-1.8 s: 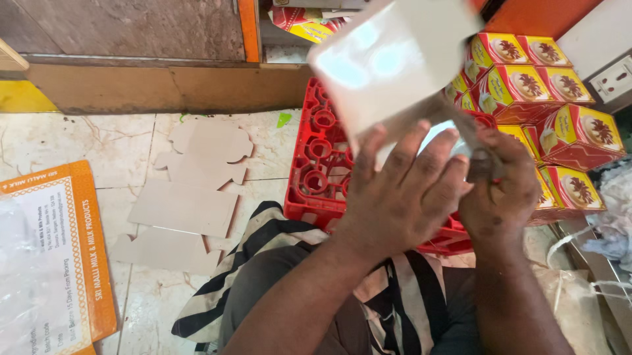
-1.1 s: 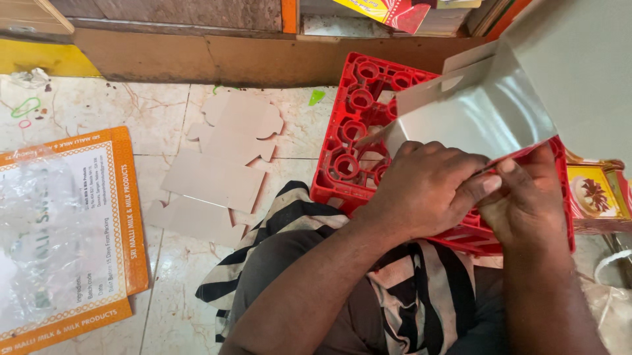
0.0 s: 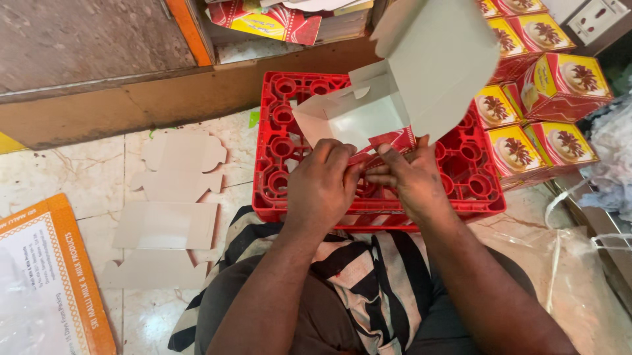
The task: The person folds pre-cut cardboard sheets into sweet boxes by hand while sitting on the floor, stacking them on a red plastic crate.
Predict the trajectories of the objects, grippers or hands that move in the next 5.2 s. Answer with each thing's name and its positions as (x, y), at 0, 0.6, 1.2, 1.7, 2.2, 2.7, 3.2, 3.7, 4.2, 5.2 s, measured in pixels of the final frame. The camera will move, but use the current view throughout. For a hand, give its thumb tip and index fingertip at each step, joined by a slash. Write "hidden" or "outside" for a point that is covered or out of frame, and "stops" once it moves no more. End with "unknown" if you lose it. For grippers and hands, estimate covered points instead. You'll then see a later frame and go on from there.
red and yellow sweet box: (380, 108) (365, 109) (369, 99) (395, 96) (368, 104) (341, 112) (361, 110) (338, 101) (375, 112) (375, 110)
left hand: (357, 166)/(350, 150) (364, 167)/(344, 170) (379, 173)/(380, 160) (371, 158)/(359, 142) (356, 152)/(300, 116) (329, 147)/(315, 125) (354, 157)/(329, 118) (341, 147)/(320, 121) (385, 169)/(355, 130) (334, 139)/(273, 135)
right hand: (385, 143)/(406, 133) (394, 150)/(426, 118) (391, 149)/(405, 118) (376, 163)/(402, 126) (400, 158)/(410, 151) (400, 171)/(398, 160) (394, 153)/(409, 151) (387, 152)/(438, 116) (398, 144)/(425, 122) (379, 164)/(432, 112)

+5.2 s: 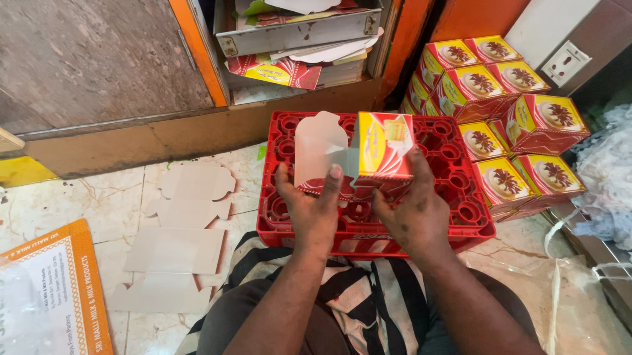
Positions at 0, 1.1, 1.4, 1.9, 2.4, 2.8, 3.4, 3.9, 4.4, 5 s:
red and yellow sweet box: (370, 150) (369, 171) (393, 193) (409, 195) (377, 209) (375, 205) (355, 199) (358, 197) (509, 120) (500, 135)
left hand: (335, 174)/(282, 171) (346, 181)/(338, 165) (365, 200)/(360, 162) (369, 213)/(375, 165) (369, 201)/(354, 163) (362, 205)/(349, 155) (349, 182)/(325, 166) (355, 191)/(343, 175) (343, 190)/(328, 172) (361, 212)/(348, 200)
right hand: (376, 196)/(419, 152) (399, 186)/(418, 170) (419, 182)/(413, 149) (438, 193)/(428, 151) (407, 242)/(396, 196) (396, 209)/(403, 154) (385, 189)/(404, 151) (367, 254)/(378, 178) (486, 144)/(549, 111) (459, 178)/(485, 166)

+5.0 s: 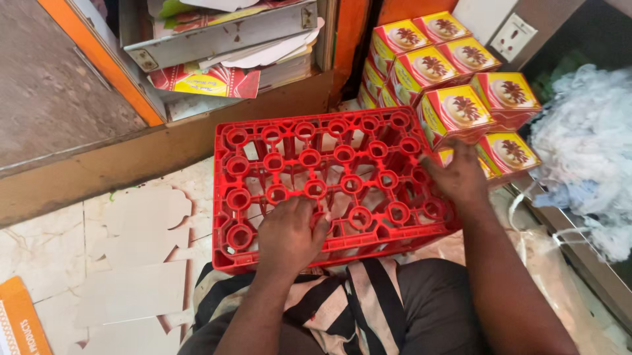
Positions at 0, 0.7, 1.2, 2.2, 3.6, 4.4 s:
red and yellow sweet box: (454, 113) (454, 113) (454, 113) (452, 106) (440, 114) (440, 114)
flat pre-cut cardboard sheet: (136, 276) (136, 276) (136, 276) (136, 276) (136, 276) (154, 277)
red and yellow sweet box: (507, 99) (507, 99) (519, 89) (498, 78) hidden hidden
left hand: (326, 217)/(311, 207) (301, 213)/(283, 219) (308, 219)/(294, 225) (305, 212)/(291, 216) (178, 261)/(164, 258) (192, 342)/(176, 340)
right hand: (423, 161)/(447, 145) (472, 153)/(467, 152) (553, 96)/(553, 96) (476, 93)/(512, 68) (289, 211)/(289, 182) (296, 197)/(295, 171)

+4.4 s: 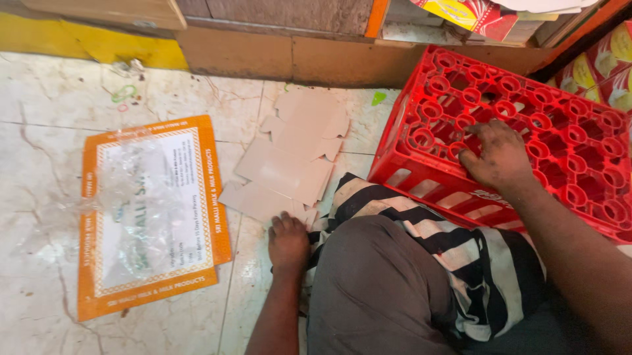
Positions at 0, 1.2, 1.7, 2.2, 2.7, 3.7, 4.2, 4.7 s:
flat pre-cut cardboard sheet: (288, 163) outside (560, 178) (541, 168) (545, 182) (535, 173) (532, 161) (536, 164)
left hand: (302, 227)/(291, 218) (527, 190)/(530, 180) (473, 190)/(482, 164) (485, 183)/(488, 173) (476, 194)/(468, 156) (491, 205)/(468, 160) (495, 206)/(471, 163) (492, 218)/(471, 163)
right hand: (461, 154)/(471, 130) (499, 225)/(493, 189) (499, 192)/(505, 158) (492, 192)/(493, 183) (464, 215)/(476, 169) (516, 227)/(508, 175) (538, 176)/(540, 166) (475, 209)/(484, 170)

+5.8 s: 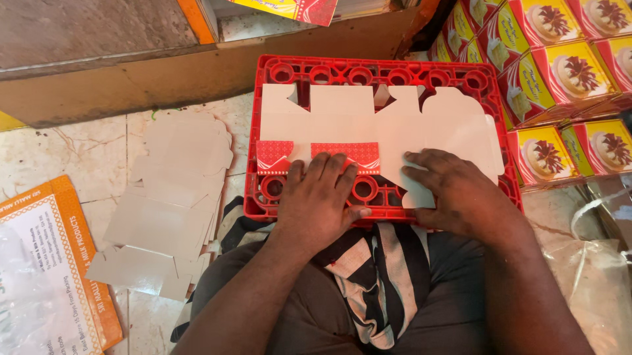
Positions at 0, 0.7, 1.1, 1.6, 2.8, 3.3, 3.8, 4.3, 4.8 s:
flat pre-cut cardboard sheet: (375, 136) (368, 137) (368, 136) (340, 136) (332, 137) (328, 138) (345, 168) (380, 150) (403, 151)
left hand: (367, 217)/(350, 166) (373, 223)/(351, 168) (365, 229)/(347, 171) (383, 229)/(364, 175) (377, 225)/(356, 172) (368, 220)/(354, 174) (362, 199)/(343, 165) (392, 240)/(369, 212) (381, 240)/(344, 196)
right hand: (417, 215)/(406, 167) (373, 199)/(388, 163) (378, 224)/(370, 175) (380, 225)/(378, 161) (378, 216)/(380, 165) (417, 196)/(424, 161) (410, 230)/(389, 204) (395, 215)/(395, 180) (389, 173)/(407, 144)

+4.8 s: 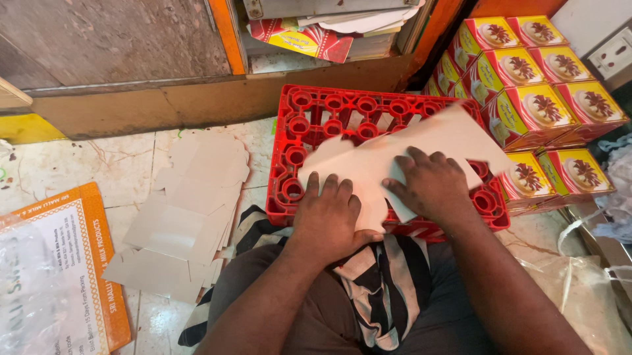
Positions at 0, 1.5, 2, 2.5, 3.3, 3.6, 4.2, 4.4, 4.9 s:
flat pre-cut cardboard sheet: (400, 166) (401, 173) (402, 171) (406, 169) (403, 163) (400, 164) (377, 162) stops
left hand: (381, 239)/(349, 201) (311, 182)/(288, 155) (364, 217)/(352, 181) (366, 222)/(355, 183) (361, 223)/(345, 185) (360, 222)/(335, 183) (377, 231)/(363, 186) (375, 231)/(365, 186) (370, 234)/(365, 186)
right hand: (387, 186)/(403, 162) (344, 228)/(346, 180) (380, 230)/(375, 175) (385, 183)/(395, 169) (390, 204)/(391, 173) (384, 209)/(390, 172) (419, 207)/(413, 194) (417, 179)/(425, 171) (388, 221)/(385, 178)

